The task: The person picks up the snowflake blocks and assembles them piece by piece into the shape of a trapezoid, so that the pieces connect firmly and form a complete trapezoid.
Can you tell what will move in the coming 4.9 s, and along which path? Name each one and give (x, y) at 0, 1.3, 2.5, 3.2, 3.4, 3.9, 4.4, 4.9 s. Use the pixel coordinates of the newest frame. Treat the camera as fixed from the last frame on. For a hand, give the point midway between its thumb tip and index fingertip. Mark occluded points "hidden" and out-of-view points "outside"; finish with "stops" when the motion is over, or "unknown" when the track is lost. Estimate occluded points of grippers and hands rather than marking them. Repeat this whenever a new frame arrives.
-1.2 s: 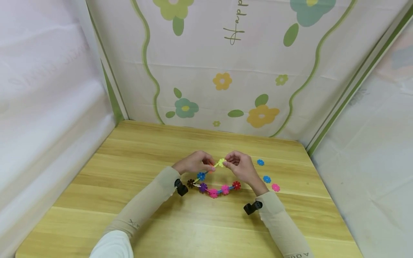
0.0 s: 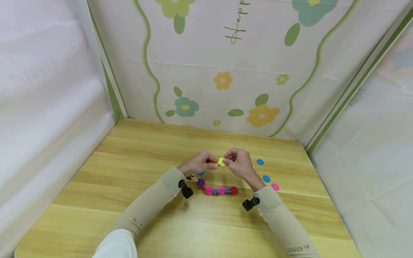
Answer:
yellow snowflake block: (221, 162) (228, 164) (229, 164) (229, 166) (230, 166) (228, 165) (232, 162) (227, 163)
pink snowflake block: (276, 187) (275, 187) (237, 164) (237, 165) (238, 165) (236, 163) (239, 161) (235, 163)
left hand: (218, 168) (223, 169) (225, 169) (225, 170) (226, 170) (224, 169) (227, 168) (224, 167)
right hand: (224, 161) (276, 188) (239, 162) (236, 162) (238, 162) (246, 188) (239, 192) (228, 190)

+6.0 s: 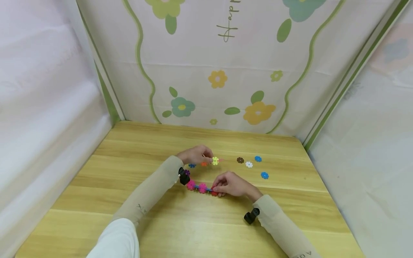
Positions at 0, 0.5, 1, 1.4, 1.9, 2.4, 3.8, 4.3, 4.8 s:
multicolored snowflake block chain: (187, 173) (192, 177) (194, 177) (192, 176) (197, 187) (198, 188) (202, 189) stops
yellow snowflake block: (215, 161) (220, 166) (221, 169) (220, 169) hidden hidden hidden hidden hidden
pink snowflake block: (221, 160) (226, 165) (227, 170) stops
white snowflake block: (249, 165) (249, 165) (249, 165) (249, 165) (248, 164) (247, 168) (234, 171) stops
left hand: (213, 162) (218, 167) (218, 163) (213, 156) (226, 170) (228, 172) stops
right hand: (213, 192) (216, 196) (216, 196) (232, 185) (250, 164) (249, 168) (236, 169) stops

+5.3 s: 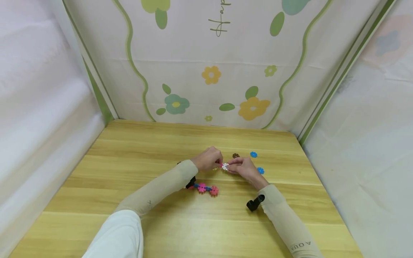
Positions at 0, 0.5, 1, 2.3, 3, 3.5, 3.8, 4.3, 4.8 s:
blue snowflake block: (261, 171) (261, 171) (261, 171) (259, 170) (252, 171) (251, 171) (246, 175) (218, 193) (215, 189)
left hand: (222, 168) (223, 168) (220, 167) (210, 168) (226, 162) (230, 167) (229, 168) (225, 167) (222, 168)
right hand: (228, 166) (228, 166) (225, 165) (264, 170) (261, 175) (252, 173) (245, 178) (218, 199) (215, 194)

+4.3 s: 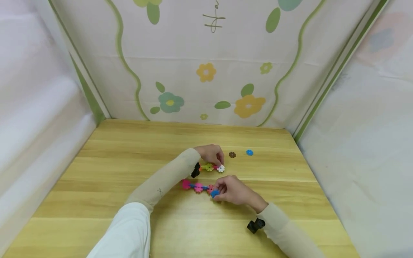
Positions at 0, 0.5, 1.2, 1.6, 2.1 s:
blue snowflake block: (215, 193) (212, 189) (226, 175) (225, 173) hidden
right hand: (214, 199) (212, 194) (225, 180) (224, 178) unknown

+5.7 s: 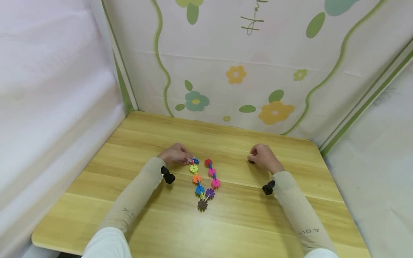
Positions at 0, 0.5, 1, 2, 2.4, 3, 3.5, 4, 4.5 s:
multicolored snowflake block chain: (210, 193) (211, 194) (211, 194) (209, 193) (213, 191) (214, 190) (217, 188) (216, 188) hidden
brown snowflake block: (252, 161) (252, 160) (233, 159) (200, 160) (198, 159) (199, 161) (199, 163) (199, 163) hidden
left hand: (191, 158) (192, 159) (193, 160) (194, 158) (194, 159) (195, 160) (194, 159) (199, 164) unknown
right hand: (249, 156) (253, 162) (234, 159) (201, 161) (200, 159) (208, 155) (265, 152) (272, 160) unknown

